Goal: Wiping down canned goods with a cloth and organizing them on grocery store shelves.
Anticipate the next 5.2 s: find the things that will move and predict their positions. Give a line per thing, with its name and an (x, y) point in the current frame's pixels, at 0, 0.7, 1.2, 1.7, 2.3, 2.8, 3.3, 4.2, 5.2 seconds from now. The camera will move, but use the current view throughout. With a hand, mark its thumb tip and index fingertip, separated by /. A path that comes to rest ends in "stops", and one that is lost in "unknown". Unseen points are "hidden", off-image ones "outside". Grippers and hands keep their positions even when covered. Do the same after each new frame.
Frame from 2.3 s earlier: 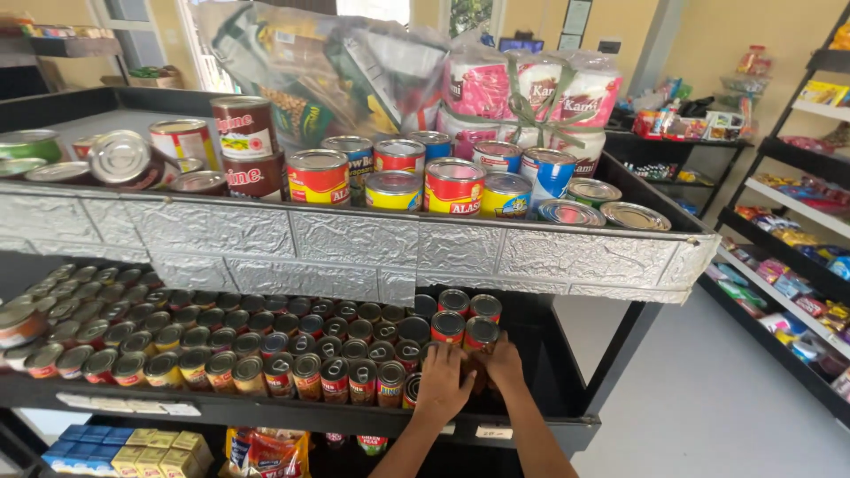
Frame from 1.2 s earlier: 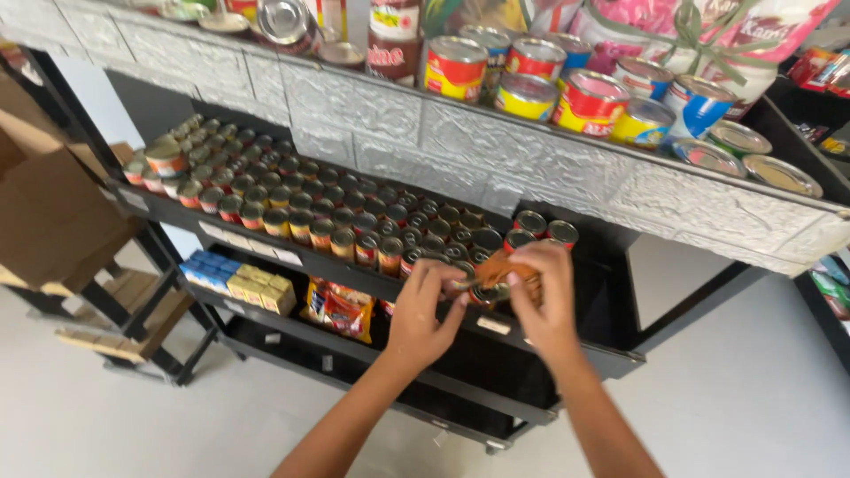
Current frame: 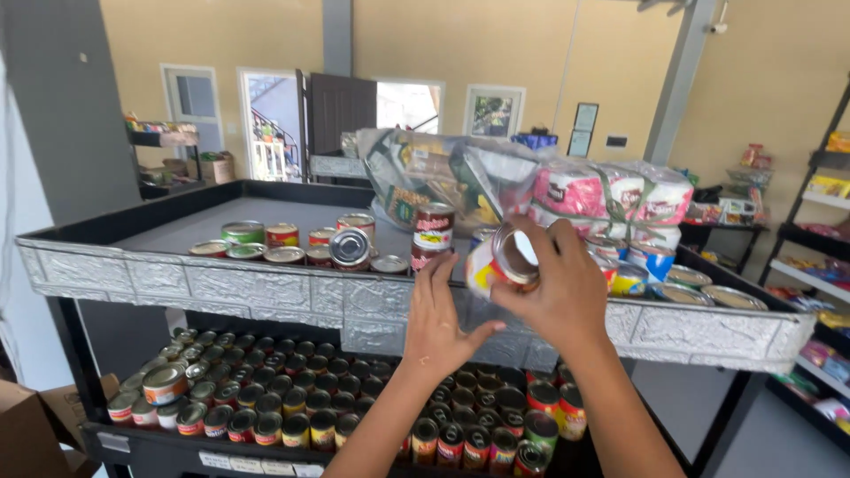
orange-brown cloth: (521, 255) outside outside outside outside outside outside outside outside
red and yellow Alaska milk can: (497, 264) outside outside outside outside outside outside outside outside
left hand: (505, 323)/(456, 257) outside outside outside outside outside outside outside outside
right hand: (495, 290)/(514, 221) outside outside outside outside outside outside outside outside

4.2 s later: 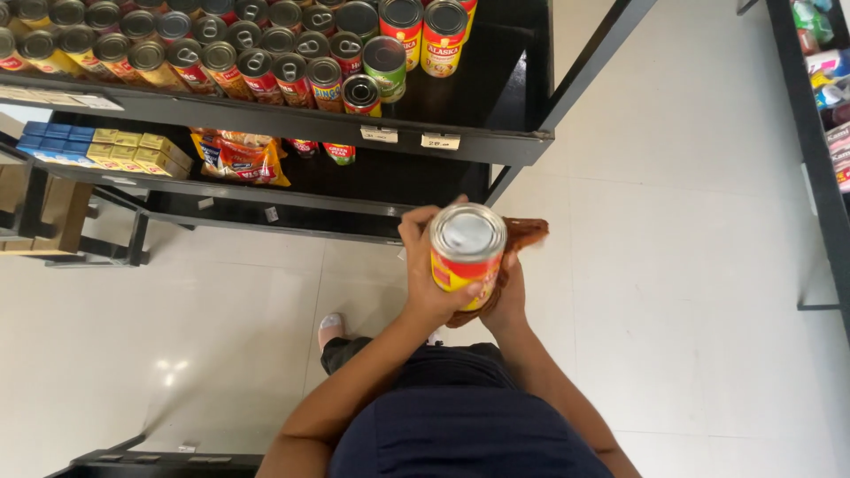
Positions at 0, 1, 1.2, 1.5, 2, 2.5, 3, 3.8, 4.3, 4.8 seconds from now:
orange-brown cloth: (522, 235) (537, 232) (489, 271) (456, 325) (460, 258) (495, 204) (494, 208) (452, 245) (469, 200) (454, 122)
red and yellow Alaska milk can: (466, 255) (485, 269) (444, 232) (436, 237) (429, 254) (471, 285) (476, 288) (468, 280) (407, 213) (427, 49)
left hand: (492, 280)/(463, 219) (503, 302)/(474, 236) (468, 247)/(425, 201) (426, 227)/(433, 220) (436, 236)/(432, 215) (473, 278)/(468, 251) (487, 307)/(479, 230) (498, 301)/(481, 257) (393, 200)/(385, 177) (440, 60)/(399, 9)
right hand: (516, 245)/(487, 229) (506, 236)/(476, 221) (480, 270)/(487, 221) (455, 296)/(450, 269) (465, 263)/(462, 229) (497, 216)/(482, 217) (496, 227)/(471, 226) (470, 255)/(453, 239) (464, 208)/(451, 198) (431, 103)/(462, 67)

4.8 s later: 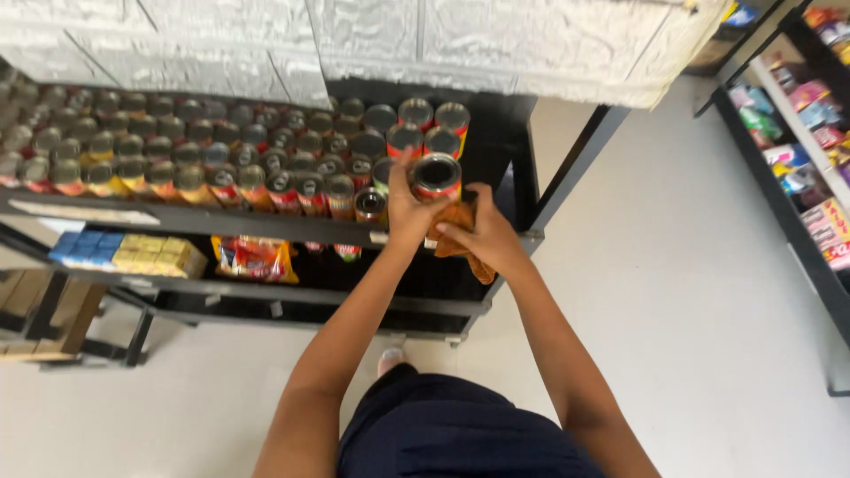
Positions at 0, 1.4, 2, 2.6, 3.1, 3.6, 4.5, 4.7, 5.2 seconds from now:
orange-brown cloth: (460, 236) (381, 198) outside outside outside (371, 218) (378, 210) (376, 212) (351, 245)
red and yellow Alaska milk can: (436, 181) (399, 185) stops
red and yellow Alaska milk can: hidden outside outside outside outside (295, 201) (337, 230) (337, 234) (350, 273)
red and yellow Alaska milk can: hidden outside outside outside outside (226, 177) (308, 169) stops
left hand: (447, 189)/(412, 151) (349, 180)/(331, 162) outside outside outside (267, 193)/(211, 144) (330, 192)/(282, 149) (331, 216)/(296, 180) (390, 294)/(375, 238)
right hand: (440, 222)/(465, 191) (392, 180)/(384, 172) outside outside outside (347, 210)/(365, 172) (363, 210)/(376, 191) (363, 212)/(377, 194) (339, 260)/(348, 237)

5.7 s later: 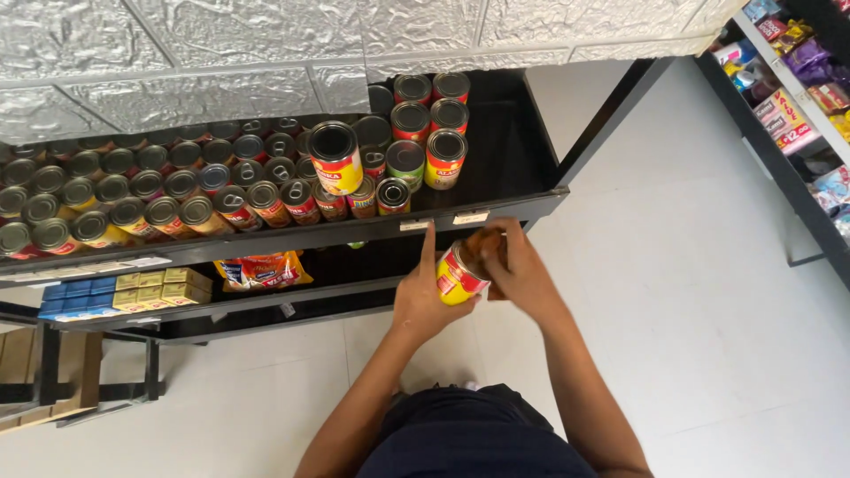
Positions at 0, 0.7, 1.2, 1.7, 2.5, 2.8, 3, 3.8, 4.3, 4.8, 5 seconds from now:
orange-brown cloth: (483, 250) (447, 298) (455, 298) (430, 331) (474, 286) (453, 323) (464, 260) (458, 292) (466, 303) (486, 311) (492, 303)
red and yellow Alaska milk can: (461, 275) (441, 283) (434, 278) (428, 271) (455, 304) (427, 281) (457, 306) (455, 325) (450, 329) (456, 318) (451, 305)
left hand: (478, 303)/(426, 224) (441, 291)/(445, 269) (413, 275)/(435, 271) (417, 272)/(429, 263) (460, 304)/(440, 277) (427, 290)/(415, 266) (457, 309)/(440, 281) (481, 335)/(462, 289) (476, 351)/(449, 291) (478, 345)/(458, 284) (472, 326)/(452, 288)
right hand: (489, 252)/(488, 234) (457, 307)/(451, 280) (451, 332)/(428, 322) (437, 334)/(421, 322) (468, 263)/(466, 236) (446, 316)/(455, 270) (466, 272)/(464, 238) (445, 279)/(432, 270) (455, 275)/(445, 275) (481, 286)/(474, 263) (492, 285)/(491, 276)

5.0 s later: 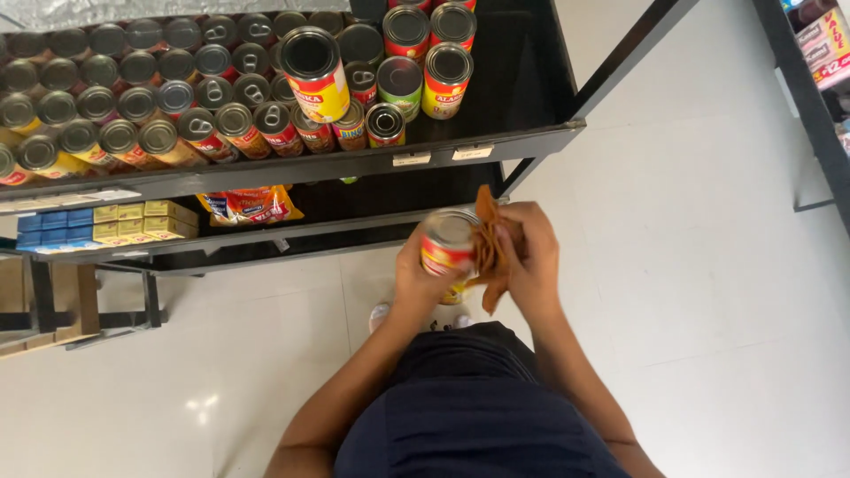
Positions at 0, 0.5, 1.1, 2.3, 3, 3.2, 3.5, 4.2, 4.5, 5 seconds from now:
orange-brown cloth: (491, 248) (481, 230) (487, 254) (510, 247) (400, 194) (408, 229) (354, 250) (430, 239) (470, 219) (438, 240)
red and yellow Alaska milk can: (448, 248) (447, 239) (456, 249) (466, 273) (393, 255) (349, 229) (361, 199) (424, 263) (442, 256) (414, 245)
left hand: (468, 272)/(450, 230) (445, 226)/(443, 213) (440, 238)/(440, 222) (487, 295)/(449, 243) (416, 260)/(382, 222) (378, 237)/(349, 197) (336, 190)/(366, 179) (450, 283)/(438, 243) (472, 283)/(445, 225) (418, 237)/(422, 227)
right hand: (493, 229)/(493, 219) (468, 209)/(460, 183) (478, 257)/(480, 230) (508, 235)/(494, 250) (420, 193)/(400, 187) (420, 222)/(400, 198) (365, 265)/(359, 238) (419, 255)/(407, 217) (471, 212)/(460, 206) (430, 249)/(430, 205)

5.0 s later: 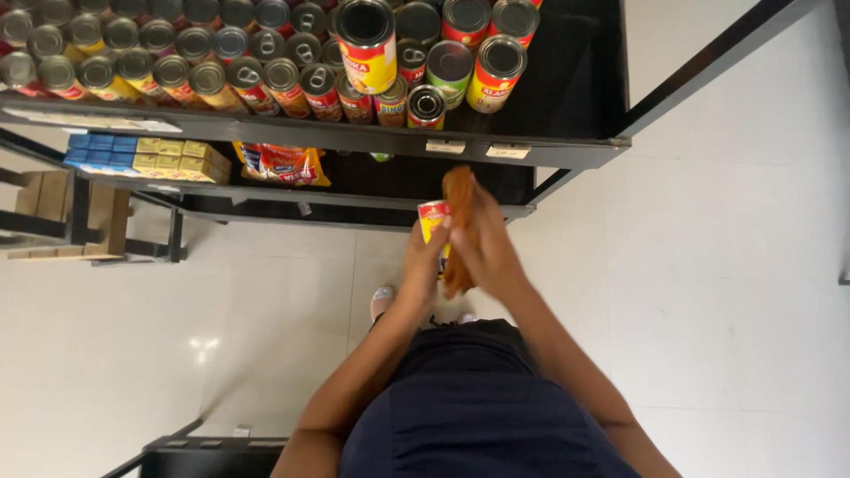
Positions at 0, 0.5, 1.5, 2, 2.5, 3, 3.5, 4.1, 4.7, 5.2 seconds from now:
orange-brown cloth: (460, 228) (472, 231) (518, 134) (492, 147) (502, 158) (406, 65) (366, 48) (446, 110) (520, 184) (521, 246)
red and yellow Alaska milk can: (436, 228) (445, 224) (499, 68) (483, 62) (473, 71) (473, 77) stops
red and yellow Alaska milk can: (367, 45) (367, 45) (367, 45) (367, 45) (367, 45) (367, 45) (363, 9) (432, 157) (505, 210) (474, 214)
left hand: (440, 222)/(446, 213) (418, 208)/(442, 204) (514, 105)/(500, 29) (492, 87)/(471, 7) (481, 100)/(449, 31) (434, 101)/(404, 32) (360, 26)/outside (449, 168)/(411, 112) (540, 241)/(516, 182) (472, 228)/(495, 204)
right hand: (451, 236)/(458, 192) (465, 230)/(474, 190) (490, 127)/(539, 107) (469, 103)/(508, 54) (487, 108)/(508, 89) (409, 7)/outside (367, 21)/outside (418, 61)/(424, 48) (530, 156)/(517, 158) (508, 269)/(522, 240)

